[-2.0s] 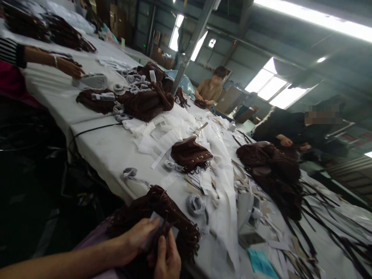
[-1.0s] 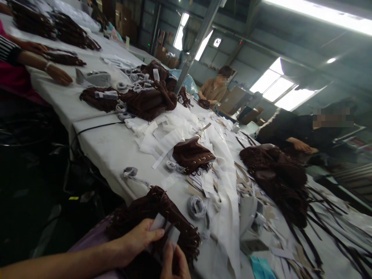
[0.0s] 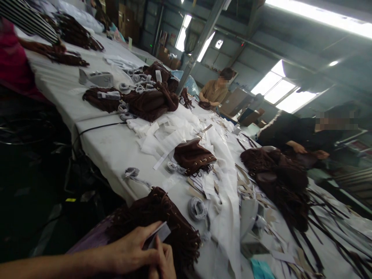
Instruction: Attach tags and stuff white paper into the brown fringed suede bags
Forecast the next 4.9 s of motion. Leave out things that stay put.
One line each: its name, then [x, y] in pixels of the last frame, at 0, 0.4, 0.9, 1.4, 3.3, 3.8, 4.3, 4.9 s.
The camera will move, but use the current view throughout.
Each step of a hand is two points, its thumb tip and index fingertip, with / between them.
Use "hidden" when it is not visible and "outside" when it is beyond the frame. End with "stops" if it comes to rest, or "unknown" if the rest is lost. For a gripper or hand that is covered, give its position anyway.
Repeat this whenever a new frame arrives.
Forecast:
left hand: [162, 250]/[168, 232] [160, 234]/[164, 236] [159, 230]/[158, 232] [157, 237]/[164, 234] unknown

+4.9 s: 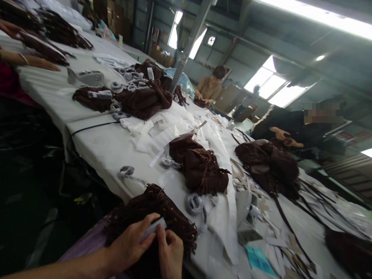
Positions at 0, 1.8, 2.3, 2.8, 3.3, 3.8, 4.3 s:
left hand: [156, 232]/[161, 222] [147, 227]/[146, 231] [146, 233]/[144, 233] [152, 233]/[147, 232] [149, 236]/[150, 234] unknown

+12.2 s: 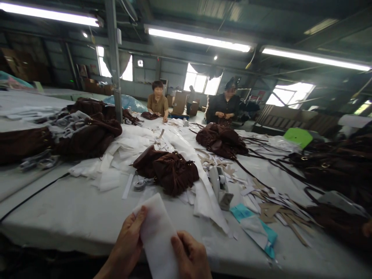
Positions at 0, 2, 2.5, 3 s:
white foam paper sheet: [158, 236] [158, 257] [166, 258] [164, 275]
left hand: [150, 207]/[153, 210] [161, 237]/[160, 239] [157, 226]/[153, 236] [162, 243]/[169, 230]

